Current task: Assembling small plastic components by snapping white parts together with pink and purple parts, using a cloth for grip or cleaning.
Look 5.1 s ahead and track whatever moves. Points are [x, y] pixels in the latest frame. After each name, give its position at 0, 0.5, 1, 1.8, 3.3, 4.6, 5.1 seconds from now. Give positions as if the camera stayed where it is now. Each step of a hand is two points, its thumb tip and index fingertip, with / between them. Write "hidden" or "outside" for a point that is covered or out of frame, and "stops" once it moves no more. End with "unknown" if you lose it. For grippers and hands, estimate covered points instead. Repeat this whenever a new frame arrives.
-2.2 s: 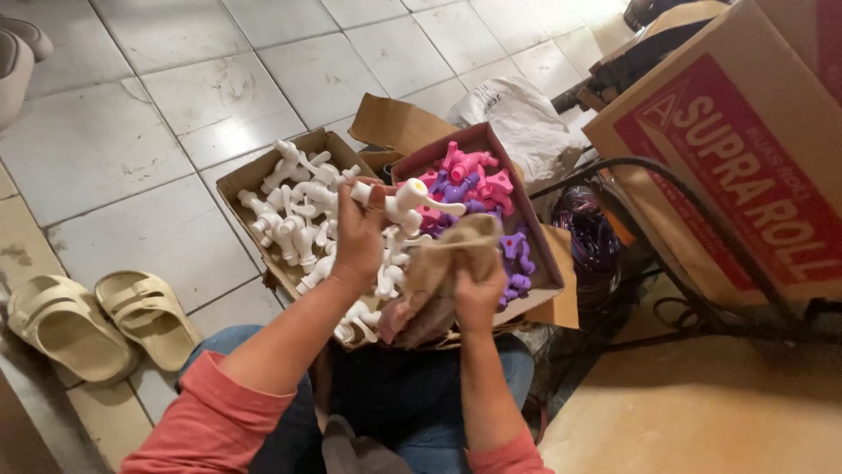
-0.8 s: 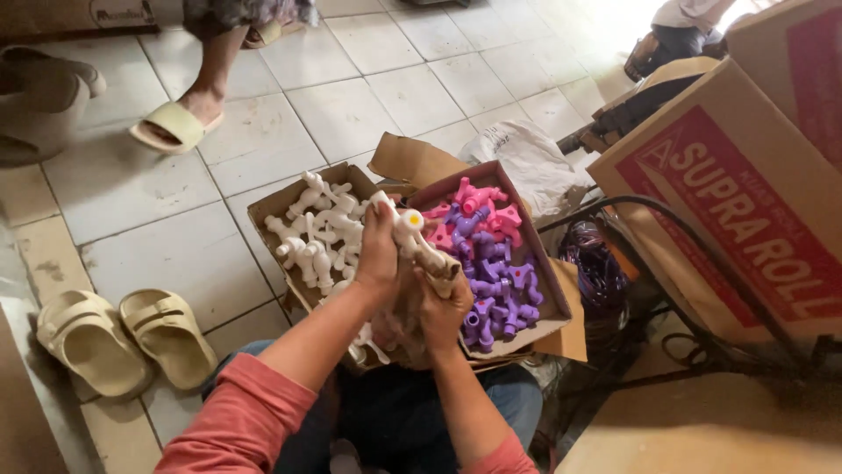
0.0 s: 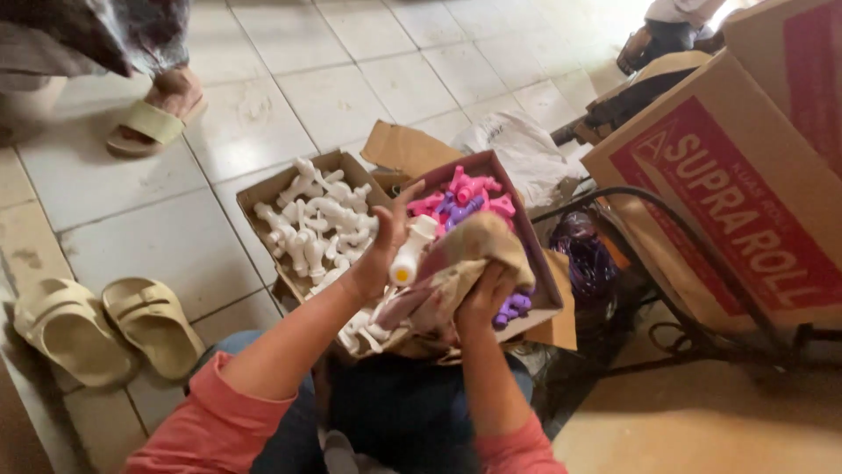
beige and pink cloth: [458, 274] [477, 277] [659, 400] [552, 391] [426, 311] [452, 286] [425, 276]
white plastic tap: [412, 253] [428, 268] [418, 287] [403, 321] hidden hidden hidden
white plastic tap: hidden hidden hidden hidden [430, 245] [423, 247] [432, 322]
left hand: [357, 235]/[435, 184] [456, 260]/[430, 197] [417, 262]/[396, 256] [396, 306]/[389, 292] [430, 248]/[414, 252] [417, 231]/[415, 241] [412, 239]/[445, 279]
right hand: [494, 260]/[496, 245] [518, 236]/[516, 232] [759, 412]/[747, 402] [542, 370]/[491, 368] [446, 262]/[446, 267] [482, 251]/[475, 251] [469, 253]/[430, 265]

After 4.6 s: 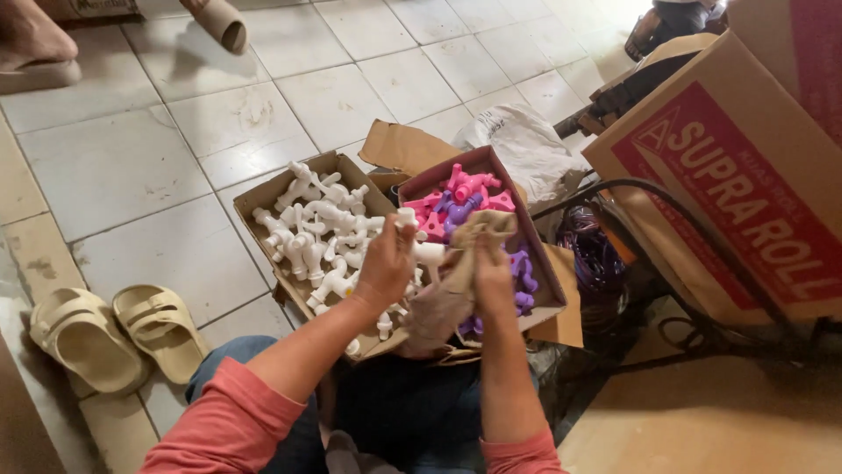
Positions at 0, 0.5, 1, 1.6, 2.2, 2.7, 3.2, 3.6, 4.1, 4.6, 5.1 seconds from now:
beige and pink cloth: [450, 283] [418, 274] [487, 284] [472, 286] [424, 281] [392, 318] [454, 350] [578, 377] [532, 383] [407, 309] [450, 285]
white plastic tap: [418, 244] [428, 320] [423, 305] [425, 322] [434, 304] [404, 246] [384, 306] [381, 314] hidden hidden hidden
left hand: [412, 228]/[411, 238] [405, 236]/[440, 277] [411, 248]/[438, 311] [432, 277]/[432, 312] [454, 275]/[428, 295] [396, 226]/[394, 229] [390, 294]/[371, 289] [344, 334]/[351, 290] [321, 325]/[338, 331] [424, 254]/[415, 253] [424, 231]/[421, 227]
right hand: [480, 247]/[473, 247] [463, 250]/[424, 262] [517, 238]/[512, 224] [480, 279]/[484, 279] [456, 220]/[445, 250] [400, 283]/[423, 240] [483, 314]/[491, 290] [616, 346]/[624, 331] [558, 352]/[562, 336] [438, 301]/[457, 282] [451, 248]/[457, 241]

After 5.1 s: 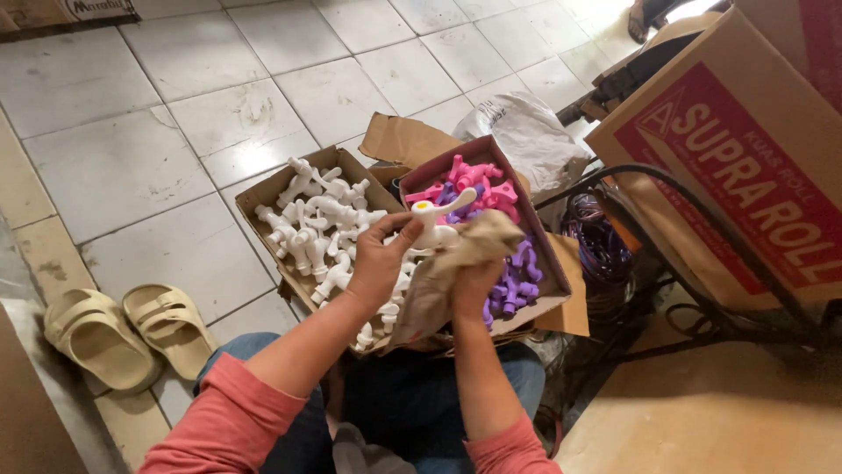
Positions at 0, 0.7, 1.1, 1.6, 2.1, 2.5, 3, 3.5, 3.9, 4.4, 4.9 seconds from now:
beige and pink cloth: [450, 274] [422, 273] [421, 272] [446, 286] [421, 289] [369, 311] [646, 412] [549, 374] [567, 324] [497, 292] [456, 291]
white plastic tap: [432, 221] [414, 239] [421, 298] [429, 266] [422, 244] [365, 226] [377, 292] hidden hidden hidden hidden
purple plastic tap: hidden hidden hidden hidden hidden hidden hidden hidden [518, 261] [520, 250] [512, 244]
left hand: [422, 221]/[418, 216] [387, 221]/[390, 232] [408, 217]/[445, 253] [395, 221]/[443, 260] [430, 239]/[427, 257] [357, 201]/[367, 204] [390, 253]/[357, 245] [467, 282]/[474, 260] [514, 266]/[511, 250] [512, 247]/[511, 237] [507, 241]/[504, 229]
right hand: [450, 237]/[456, 230] [411, 260]/[420, 275] [470, 262]/[451, 255] [501, 222]/[485, 207] [462, 208]/[438, 218] [377, 299]/[379, 275] [722, 399]/[715, 389] [546, 338]/[536, 339] [600, 285]/[594, 283] [546, 261]/[549, 258] [496, 262]/[492, 261]

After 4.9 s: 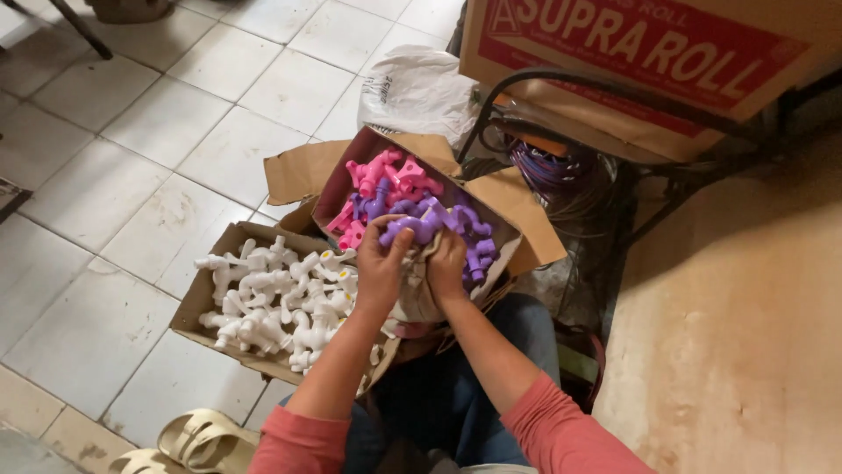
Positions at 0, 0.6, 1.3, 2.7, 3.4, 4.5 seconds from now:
beige and pink cloth: [416, 283] [384, 262] [406, 258] [670, 336] [508, 325] [420, 280]
purple plastic tap: [413, 229] [394, 283] [414, 273] [405, 243] hidden hidden
purple plastic tap: hidden hidden hidden hidden [430, 259] [424, 226]
left hand: [405, 231]/[399, 218] [374, 218]/[390, 208] [370, 217]/[416, 213] [415, 257]/[399, 245] [438, 265]/[411, 247] [396, 223]/[439, 225]
right hand: [436, 236]/[435, 235] [402, 259]/[379, 253] [424, 220]/[404, 223] [778, 301]/[741, 294] [468, 241]/[469, 218] [435, 250]/[432, 241]

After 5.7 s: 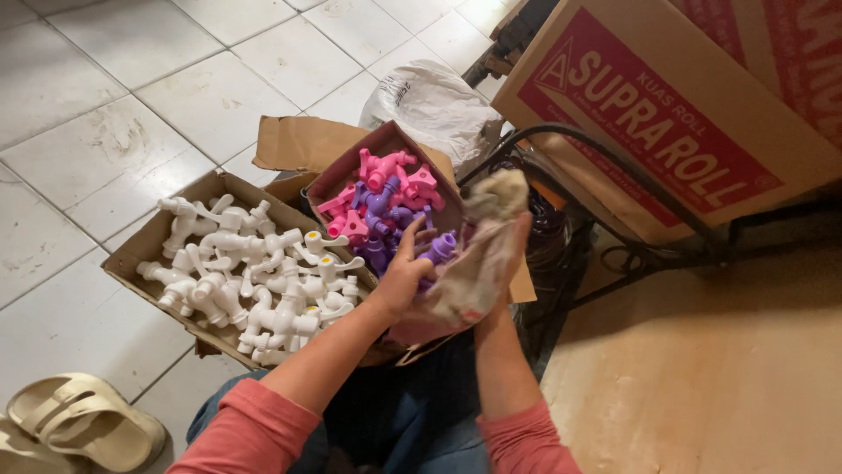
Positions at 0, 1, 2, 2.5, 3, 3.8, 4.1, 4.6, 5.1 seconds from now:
beige and pink cloth: [471, 257] [423, 270] [503, 333] [565, 348] [482, 342] [455, 328] [410, 255] [448, 267] [443, 286]
purple plastic tap: [435, 252] [417, 258] [429, 261] [436, 255] hidden hidden hidden hidden hidden
left hand: [433, 274]/[429, 223] [420, 233]/[427, 233] [427, 236]/[411, 238] [437, 251]/[423, 237] [419, 267]/[414, 252] [404, 237]/[425, 252] [421, 252]/[411, 242] [406, 257]/[407, 248] [377, 218]/[398, 227]
right hand: [452, 219]/[426, 225] [430, 256]/[432, 235] [552, 338]/[562, 330] [615, 342]/[627, 336] [427, 320]/[438, 307] [462, 293]/[466, 277] [427, 248]/[420, 247] [477, 270]/[467, 251] [463, 271]/[463, 255]

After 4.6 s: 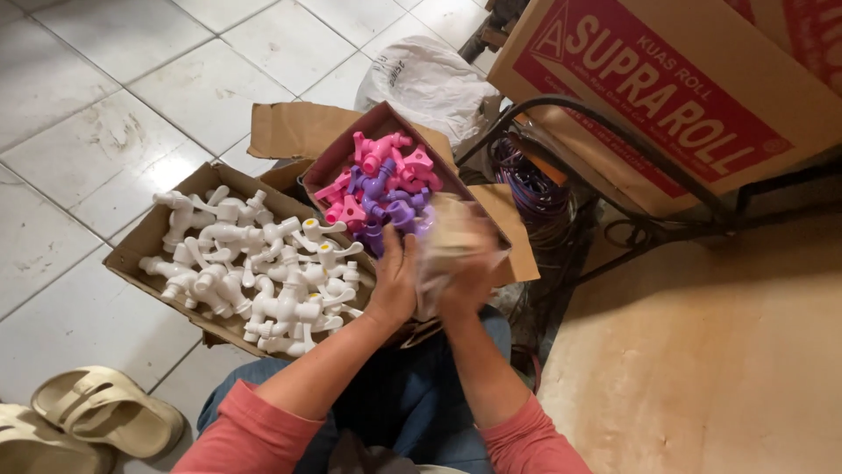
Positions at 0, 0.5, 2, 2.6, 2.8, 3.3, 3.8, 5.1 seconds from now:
beige and pink cloth: [447, 250] [445, 269] [453, 275] [402, 275] [385, 227] [471, 349] [464, 336] [381, 226]
purple plastic tap: [416, 230] [408, 229] [425, 265] [364, 220] [392, 255] [418, 239] [431, 233] hidden
left hand: [405, 242]/[407, 233] [373, 204]/[396, 212] [414, 238]/[407, 272] [343, 204]/[370, 228] [330, 199]/[363, 220] [409, 210]/[419, 235] [441, 226]/[420, 241] [355, 209]/[398, 209]
right hand: [476, 252]/[466, 233] [464, 254]/[464, 238] [479, 222]/[446, 224] [423, 269]/[408, 251] [408, 242]/[397, 220] [514, 340]/[498, 315] [434, 305]/[448, 297] [372, 252]/[378, 214]

